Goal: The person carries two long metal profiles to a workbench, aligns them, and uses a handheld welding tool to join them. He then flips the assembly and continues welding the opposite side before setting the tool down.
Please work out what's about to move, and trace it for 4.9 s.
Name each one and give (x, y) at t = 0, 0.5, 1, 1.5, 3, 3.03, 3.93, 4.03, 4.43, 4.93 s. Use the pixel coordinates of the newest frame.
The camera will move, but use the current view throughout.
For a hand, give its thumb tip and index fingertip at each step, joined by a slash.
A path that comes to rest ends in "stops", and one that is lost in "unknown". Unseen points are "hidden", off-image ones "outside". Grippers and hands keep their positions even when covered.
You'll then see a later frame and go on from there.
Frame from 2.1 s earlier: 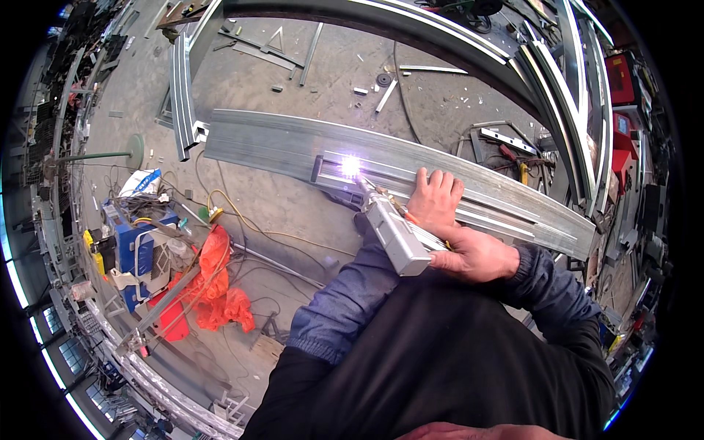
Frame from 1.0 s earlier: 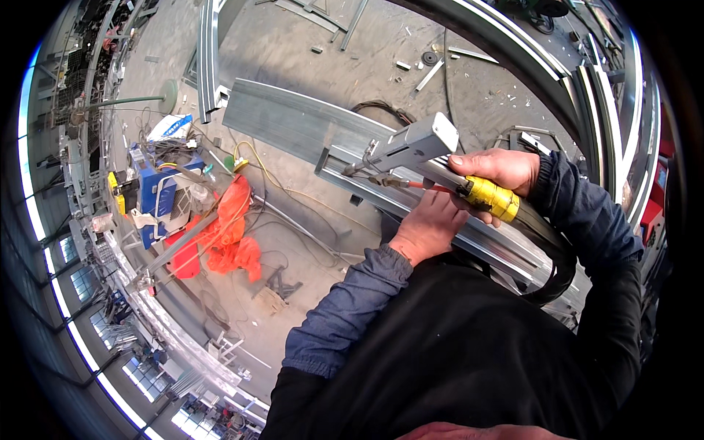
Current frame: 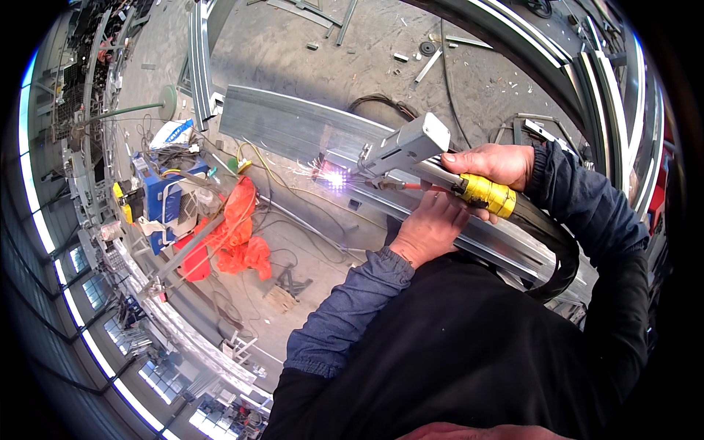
handheld laser welding gun: (412, 151) (416, 154) (420, 157) (423, 160) (420, 165) (421, 164) (602, 257) (589, 287) (487, 314) (460, 297)
left hand: (458, 242)/(471, 204) (460, 241)/(466, 205) (465, 237)/(466, 205) (457, 242)/(464, 203) (455, 233)/(466, 196) (454, 232)/(466, 196) (449, 226)/(458, 189) (450, 223)/(459, 185) (445, 220)/(454, 181) (445, 220)/(446, 170)
right hand: (442, 156)/(450, 200) (446, 160)/(448, 199) (451, 163)/(442, 198) (451, 167)/(446, 205) (445, 170)/(444, 204) (445, 170)/(445, 204) (606, 299)/(562, 279) (576, 330)/(556, 303) (487, 347)/(492, 312) (464, 328)/(469, 297)

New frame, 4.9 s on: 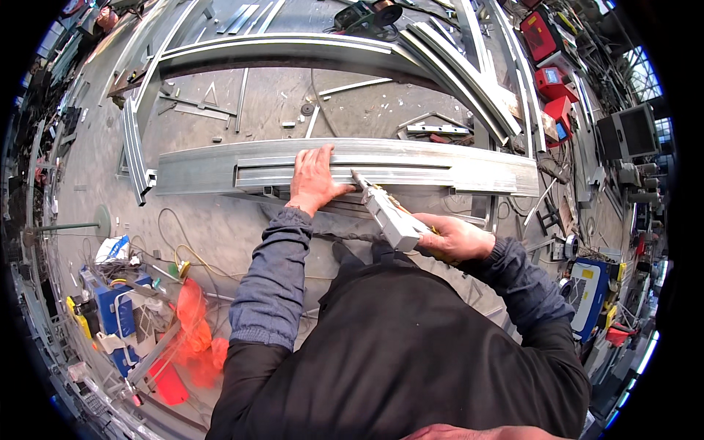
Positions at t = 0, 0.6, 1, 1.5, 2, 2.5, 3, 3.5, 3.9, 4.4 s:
handheld laser welding gun: (393, 219) (391, 213) (393, 213) (395, 213) (396, 214) (398, 215) (402, 216) (402, 216) (430, 209) (453, 142)
left hand: (351, 188)/(331, 147) (350, 189)/(331, 148) (349, 189)/(330, 147) (347, 189)/(328, 148) (345, 188)/(328, 148) (343, 189)/(327, 148) (345, 188)/(328, 149) (345, 190)/(328, 149) (344, 188)/(329, 148) (327, 193)/(328, 156)
right hand: (415, 238)/(403, 220) (414, 233)/(403, 220) (415, 232)/(403, 218) (417, 233)/(404, 220) (418, 233)/(405, 220) (421, 233)/(408, 220) (422, 234)/(410, 220) (424, 234)/(411, 220) (455, 230)/(435, 212) (485, 146)/(467, 160)

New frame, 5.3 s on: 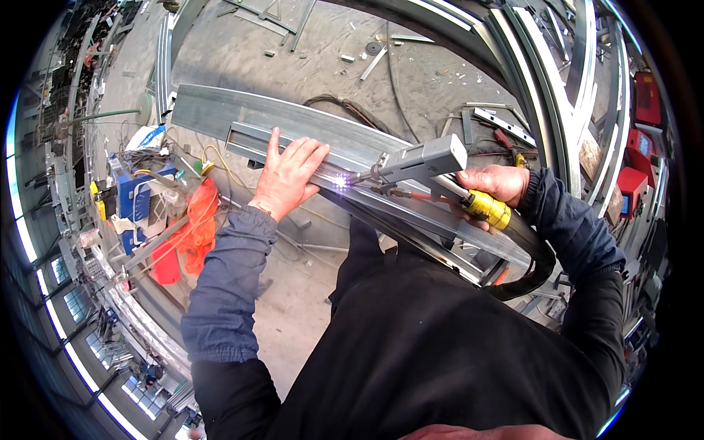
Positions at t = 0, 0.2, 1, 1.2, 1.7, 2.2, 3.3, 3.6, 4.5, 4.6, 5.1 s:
handheld laser welding gun: (427, 166) (426, 167) (427, 170) (428, 170) (432, 172) (456, 172) (452, 290) stops
left hand: (314, 188)/(327, 147) (313, 188)/(326, 147) (309, 184)/(323, 145) (308, 183)/(322, 147) (306, 182)/(320, 146) (307, 179)/(319, 142) (409, 209)/(423, 159) (410, 210)/(424, 161) (409, 210)/(421, 158) stops
right hand: (457, 169)/(453, 211) (456, 171)/(454, 212) (453, 177)/(441, 209) (455, 176)/(440, 208) (457, 178)/(449, 215) (486, 180)/(470, 222) (466, 319)/(468, 287) stops

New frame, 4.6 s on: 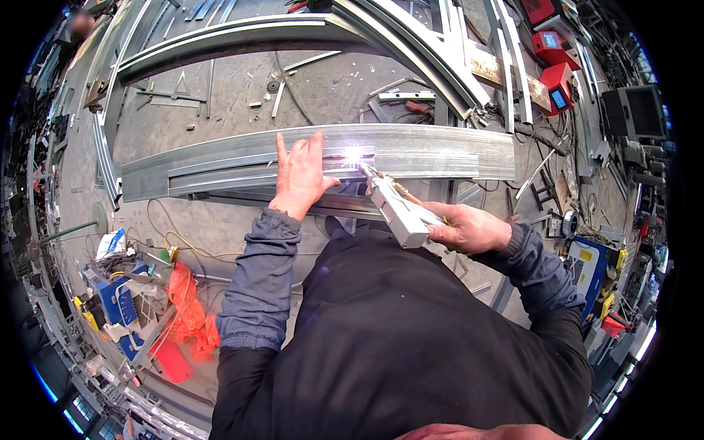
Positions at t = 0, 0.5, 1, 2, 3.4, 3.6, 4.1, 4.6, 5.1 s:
handheld laser welding gun: (400, 214) (401, 214) (405, 214) (411, 216) (421, 136) (420, 136) (419, 137) (420, 140) (425, 141)
left hand: (334, 182)/(318, 132) (333, 183)/(315, 131) (332, 183)/(315, 130) (333, 183)/(315, 125) (319, 193)/(302, 134) stops
right hand: (424, 231)/(417, 212) (426, 230)/(417, 211) (428, 230)/(419, 212) (435, 234)/(422, 209) (448, 122)/(451, 150) (447, 121)/(445, 152) (448, 125)/(441, 155) (448, 130)/(447, 156) (449, 131)/(450, 157)

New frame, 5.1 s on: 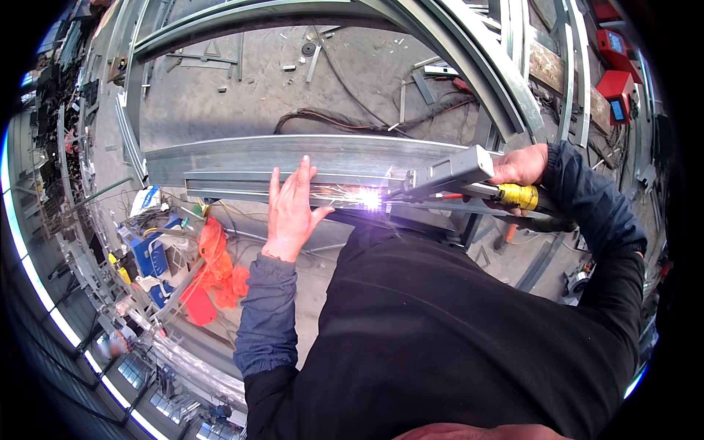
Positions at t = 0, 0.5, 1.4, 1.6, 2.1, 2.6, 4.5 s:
handheld laser welding gun: (451, 175) (496, 182) (484, 262) (482, 275) (469, 284) (469, 277) (335, 207)
narrow joined metal profiles: (279, 187) (270, 190) (283, 170) (279, 167) (293, 142) (300, 146) (297, 150)
left hand: (328, 210)/(304, 155) (327, 211)/(304, 152) (254, 187)/(252, 157) (249, 186)/(246, 154) (262, 166)/(265, 126) (267, 164)/(273, 128) (296, 163)/(277, 130)
right hand: (479, 174)/(476, 195) (518, 209)/(497, 205) (484, 307)/(461, 256) (477, 317)/(458, 267) (459, 330)/(446, 274) (458, 321)/(447, 268) (351, 252)/(346, 225)

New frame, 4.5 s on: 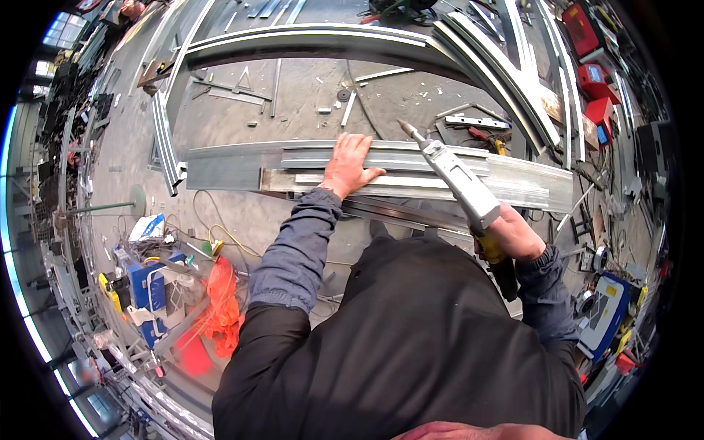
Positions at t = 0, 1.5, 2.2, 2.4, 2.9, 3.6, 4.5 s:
handheld laser welding gun: (460, 184) (309, 185) (311, 184) (312, 183) (316, 184) (321, 184) (345, 166)
right hand: (480, 217)/(463, 203) (328, 199)/(334, 181) (329, 198)/(338, 185) (330, 198)/(339, 184) (335, 200)/(339, 184) (339, 199)/(345, 191) (368, 180)/(367, 186)

